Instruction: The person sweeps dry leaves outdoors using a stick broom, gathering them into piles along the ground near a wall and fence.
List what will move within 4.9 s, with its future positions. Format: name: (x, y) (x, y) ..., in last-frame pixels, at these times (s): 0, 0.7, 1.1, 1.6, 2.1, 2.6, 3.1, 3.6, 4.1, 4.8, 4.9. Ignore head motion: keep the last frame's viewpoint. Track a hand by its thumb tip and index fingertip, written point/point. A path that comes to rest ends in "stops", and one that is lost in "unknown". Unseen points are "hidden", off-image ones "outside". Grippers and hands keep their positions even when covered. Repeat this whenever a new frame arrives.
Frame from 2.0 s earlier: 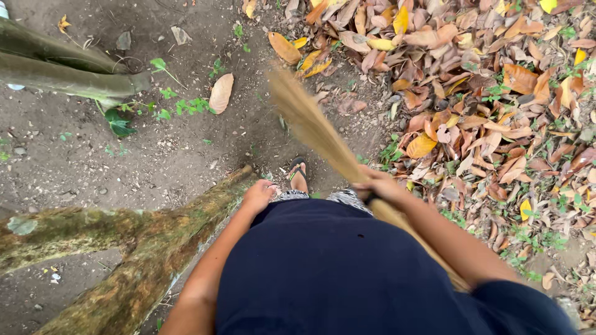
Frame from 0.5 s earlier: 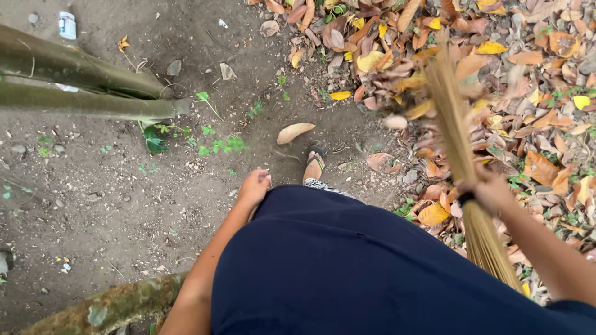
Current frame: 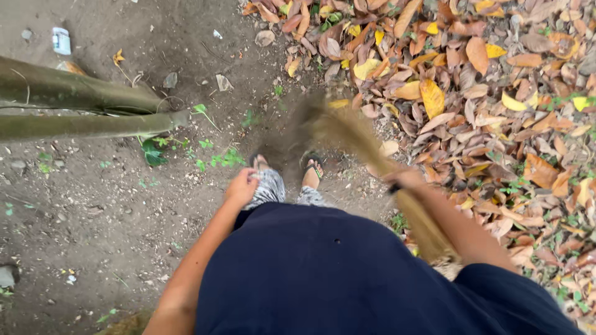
stick broom with black band: (377, 160) (263, 110) (346, 112) (221, 37) (372, 33) outside outside outside outside outside outside
left hand: (258, 179)/(255, 172) (219, 104)/(218, 99) (171, 69)/(171, 66) (163, 46)/(164, 44) outside outside outside outside outside outside outside
right hand: (384, 181)/(386, 179) (285, 141)/(291, 129) (337, 125)/(358, 114) (233, 57)/(245, 49) (353, 48)/(380, 42) outside outside outside outside outside outside

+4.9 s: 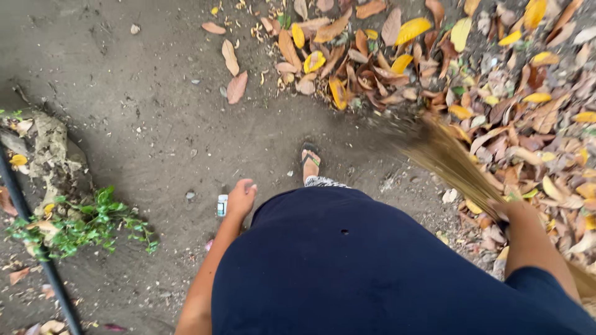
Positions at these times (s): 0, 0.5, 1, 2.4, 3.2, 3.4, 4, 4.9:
stick broom with black band: (475, 191) (312, 123) (352, 109) (401, 13) outside outside outside outside
left hand: (255, 187)/(250, 181) (237, 152)/(234, 146) (163, 115)/(162, 111) outside outside outside outside outside
right hand: (483, 202)/(504, 217) (342, 148)/(354, 159) (359, 118)/(379, 127) (399, 25)/(419, 41) outside outside outside outside

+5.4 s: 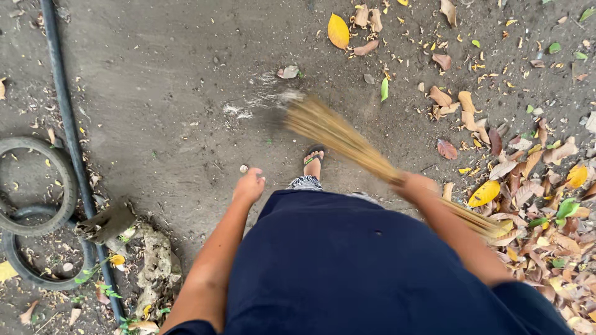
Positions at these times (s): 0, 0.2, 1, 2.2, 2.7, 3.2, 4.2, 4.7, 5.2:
stick broom with black band: (375, 163) (480, 215) (375, 139) (361, 171) (480, 239) (298, 147) (340, 184) (395, 223) (370, 227)
left hand: (263, 179)/(258, 172) (266, 178)/(262, 171) (249, 190)/(245, 184) (263, 267)/(256, 261) (279, 224)/(275, 219) (266, 173)/(263, 171) (244, 144)/(242, 140) (240, 153)/(237, 150) (252, 151)/(247, 151)
right hand: (390, 190)/(395, 182) (483, 226)/(495, 231) (385, 162)/(398, 160) (384, 191)/(392, 182) (475, 270)/(488, 268) (333, 183)/(339, 181) (345, 213)/(353, 218) (384, 250)/(388, 258) (363, 259)/(365, 262)

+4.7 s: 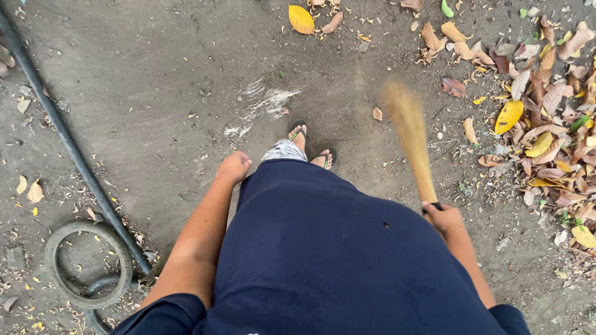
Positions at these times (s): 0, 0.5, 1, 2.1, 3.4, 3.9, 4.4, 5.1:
stick broom with black band: (421, 172) (398, 186) (404, 190) (391, 171) (312, 30) (489, 47) (448, 10) outside
left hand: (250, 162)/(246, 160) (259, 155)/(255, 157) (304, 190)/(291, 202) (390, 224)/(356, 203) (272, 62)/(267, 61) (243, 28)/(238, 28) outside outside
right hand: (420, 202)/(427, 209) (403, 219)/(407, 221) (408, 220)/(412, 220) (392, 216)/(405, 209) (331, 64)/(339, 47) (497, 53)/(507, 59) (453, 34)/(468, 40) outside

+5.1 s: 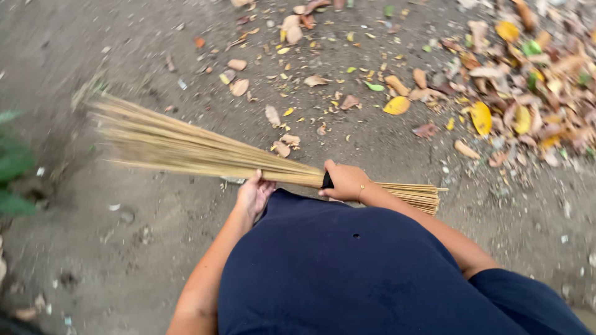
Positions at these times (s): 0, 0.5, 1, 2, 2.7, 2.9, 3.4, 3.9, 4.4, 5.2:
stick broom with black band: (275, 168) (312, 122) (311, 132) (306, 142) (332, 108) (327, 109) (277, 125) (263, 210) (308, 165) (227, 174)
left hand: (260, 170)/(268, 168) (325, 146)/(325, 142) (319, 138)/(329, 144) (331, 147)/(336, 151) (351, 113)/(356, 119) (347, 111)/(353, 118) (311, 132)/(318, 136) (275, 201)/(293, 200) (251, 232)/(261, 228) (203, 213)/(210, 212)
right hand: (321, 192)/(327, 171) (338, 144)/(342, 144) (407, 188)/(416, 178) (491, 189)/(460, 184) (531, 171)/(484, 158) (519, 160)/(479, 153) (429, 157)/(429, 158) (299, 218)/(295, 195) (312, 181)/(314, 163) (248, 177)/(252, 163)

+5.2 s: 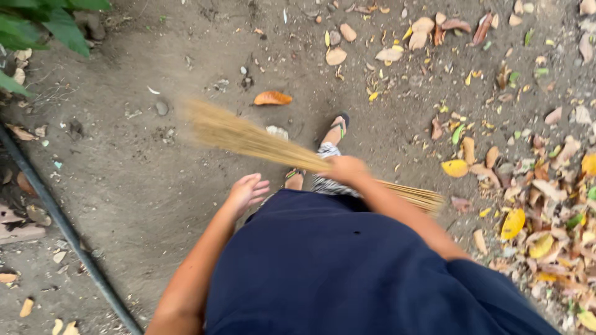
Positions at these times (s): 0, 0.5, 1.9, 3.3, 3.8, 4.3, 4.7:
stick broom with black band: (303, 159) (520, 73) outside outside outside outside outside
left hand: (256, 176)/(259, 176) (266, 138)/(267, 140) (269, 14)/(267, 17) outside outside outside outside
right hand: (322, 177)/(329, 163) (506, 81)/(522, 78) outside outside outside outside outside

